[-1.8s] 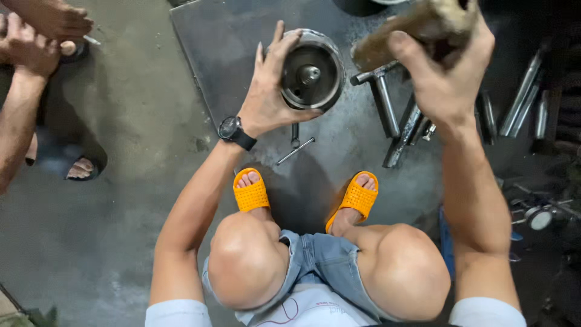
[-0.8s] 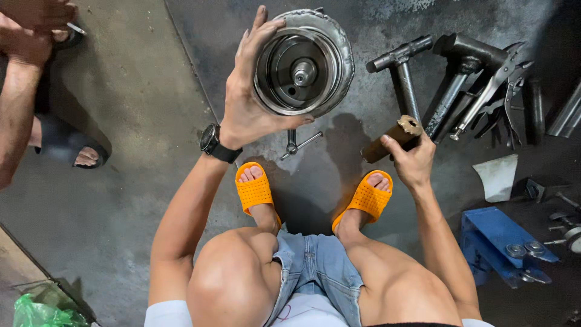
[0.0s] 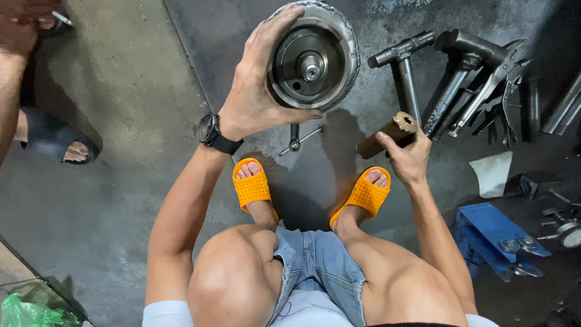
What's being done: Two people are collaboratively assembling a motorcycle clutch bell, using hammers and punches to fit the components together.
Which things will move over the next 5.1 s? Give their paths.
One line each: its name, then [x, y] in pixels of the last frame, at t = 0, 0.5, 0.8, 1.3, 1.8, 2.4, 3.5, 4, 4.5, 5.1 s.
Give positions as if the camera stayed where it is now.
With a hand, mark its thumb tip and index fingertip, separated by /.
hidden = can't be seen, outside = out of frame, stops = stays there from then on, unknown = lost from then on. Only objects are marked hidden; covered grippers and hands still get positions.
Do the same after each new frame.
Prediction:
steel ring sleeve: [309, 65] [308, 40] [284, 44] [303, 59] [309, 59] [314, 62] [313, 64] [309, 71] [307, 71] [313, 65]
hollow brass cylinder: [387, 136] [368, 129] [370, 128] [367, 127] [367, 127] [367, 125] [412, 125] [369, 112] [383, 108] [390, 27]
left hand: [328, 115]/[294, 20] [315, 137]/outside [302, 140]/outside [320, 109]/[287, 15] [324, 112]/[292, 19] [332, 115]/[299, 20] [314, 114]/[299, 17] [322, 113]/[313, 25] [318, 115]/[311, 17] [327, 109]/[313, 13]
right hand: [380, 133]/[394, 120] [362, 129]/[382, 126] [359, 126]/[382, 123] [355, 125]/[381, 123] [355, 125]/[380, 123] [356, 125]/[379, 125] [394, 128]/[411, 107] [336, 129]/[371, 89] [348, 123]/[381, 99] [354, 41]/[409, 1]

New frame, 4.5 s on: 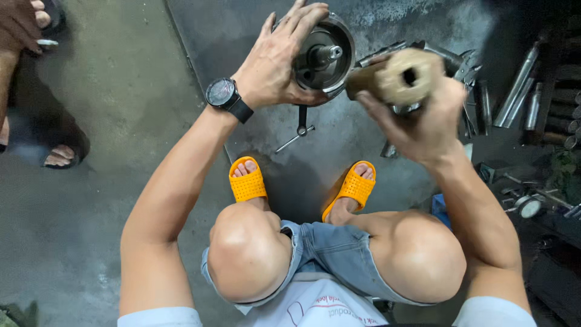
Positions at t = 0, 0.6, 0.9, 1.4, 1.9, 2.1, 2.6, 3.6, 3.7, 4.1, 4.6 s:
steel ring sleeve: [321, 57] [325, 52] [326, 50] [329, 55] [237, 58] [246, 95] [251, 94] [251, 94] [251, 94] [251, 94] [247, 101]
hollow brass cylinder: [394, 79] [396, 16] [408, 6] [415, 90] [354, 116] [354, 115] [362, 121] [364, 98] [364, 98] [364, 98] [359, 118]
left hand: [328, 98]/[327, 10] [334, 94]/[327, 8] [335, 95]/[330, 8] [336, 102]/[334, 3] [262, 82]/[204, 26] [263, 111]/[227, 69] [249, 95]/[242, 74] [289, 30]/[301, 19] [310, 1]/[322, 15] outside [259, 120]/[238, 79]
right hand: [366, 92]/[394, 69] [367, 27]/outside [384, 19]/outside [397, 97]/[412, 82] [351, 128]/[366, 117] [350, 128]/[367, 118] [364, 121]/[377, 111] [358, 92]/[353, 66] [353, 105]/[350, 80] [348, 124]/[341, 107] [355, 136]/[351, 127]

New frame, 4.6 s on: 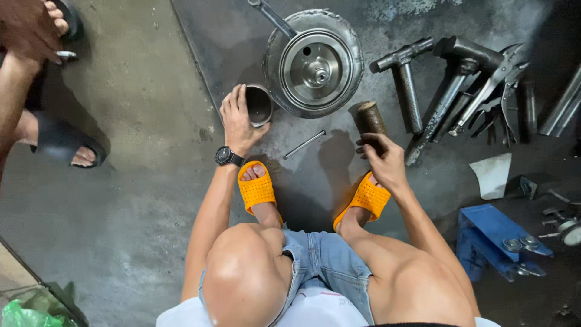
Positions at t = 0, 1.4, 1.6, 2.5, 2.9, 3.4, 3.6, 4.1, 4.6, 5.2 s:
steel ring sleeve: [254, 105] [315, 68] [316, 66] [317, 61] [323, 69] [332, 61] [325, 70] [318, 73] stops
hollow brass cylinder: [371, 126] [376, 117] [419, 108] [414, 51] [417, 126] [387, 142] [386, 142] [384, 144] [385, 140] [414, 132]
left hand: [266, 125]/[243, 84] [340, 119]/[320, 17] [339, 109]/[331, 21] [332, 117]/[327, 24] [345, 115]/[320, 18] [349, 117]/[304, 12] [349, 122]/[323, 18] [331, 121]/[314, 23] [331, 119]/[328, 31] [328, 120]/[321, 36]
right hand: [366, 145]/[362, 136] [371, 129]/[383, 117] [402, 119]/[408, 103] [374, 77]/[393, 49] [393, 130]/[412, 113] [374, 145]/[389, 130] [374, 145]/[389, 131] [371, 148]/[386, 132] [371, 147]/[389, 133] [371, 146]/[415, 103]

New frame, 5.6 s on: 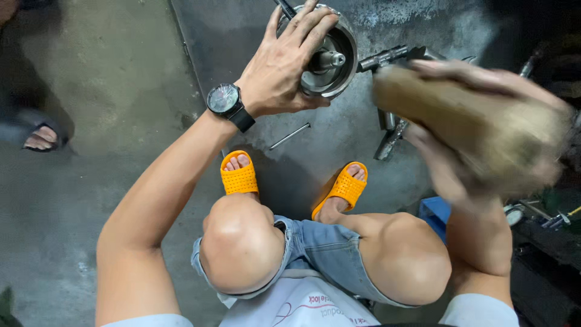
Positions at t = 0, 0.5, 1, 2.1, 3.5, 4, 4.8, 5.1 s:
steel ring sleeve: [321, 60] [324, 62] [269, 65] [251, 113] [251, 113] [251, 113] [262, 126] [341, 52]
hollow brass cylinder: [468, 116] [438, 123] [361, 123] [358, 126] stops
left hand: [328, 107]/[334, 19] [334, 105]/[336, 14] [292, 129]/[251, 10] [265, 130]/[245, 93] [331, 96]/[286, 45] [254, 133]/[247, 117] [285, 181]/[234, 83] [345, 99]/outside
right hand: [404, 123]/[459, 82] [400, 126]/[432, 100] [354, 134]/[368, 116] [359, 131]/[371, 119] [374, 56]/[363, 22] [369, 135]/[367, 126] [336, 151]/[333, 146] [342, 155]/[338, 148]

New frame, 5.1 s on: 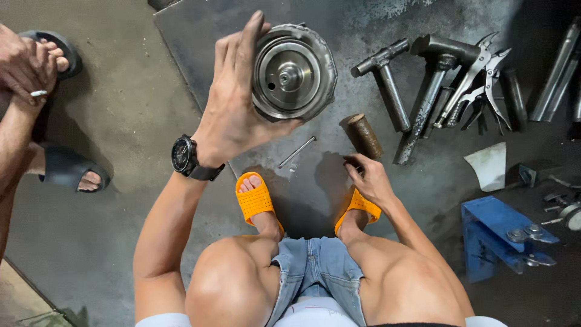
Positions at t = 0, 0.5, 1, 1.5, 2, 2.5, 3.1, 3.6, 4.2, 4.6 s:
hollow brass cylinder: [364, 136] [362, 135] [398, 122] [356, 92] [376, 97] [384, 133] [365, 132] [371, 125] [380, 113] [386, 116]
left hand: [309, 118]/[255, 20] [311, 111]/[281, 36] [312, 113]/[286, 34] [312, 111]/[287, 31] [315, 117]/[289, 31] unknown
right hand: [347, 165]/[344, 158] [359, 150]/[359, 141] [380, 132]/[389, 115] [317, 114]/[335, 80] [336, 115]/[358, 83] [371, 132]/[382, 121] [357, 140]/[379, 134] [328, 134]/[325, 94] [363, 107]/[388, 96] [377, 126]/[396, 119]

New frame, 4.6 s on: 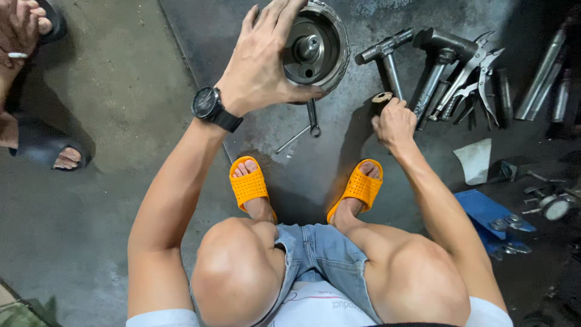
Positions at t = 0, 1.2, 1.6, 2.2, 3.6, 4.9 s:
hollow brass cylinder: [382, 106] [484, 48] [406, 94] [372, 125] [411, 19] [382, 124]
right hand: [374, 115]/[392, 109] [504, 106]/[505, 81] [389, 103]/[403, 88] [363, 124]/[381, 131] [387, 38]/[435, 4] [373, 124]/[383, 126]

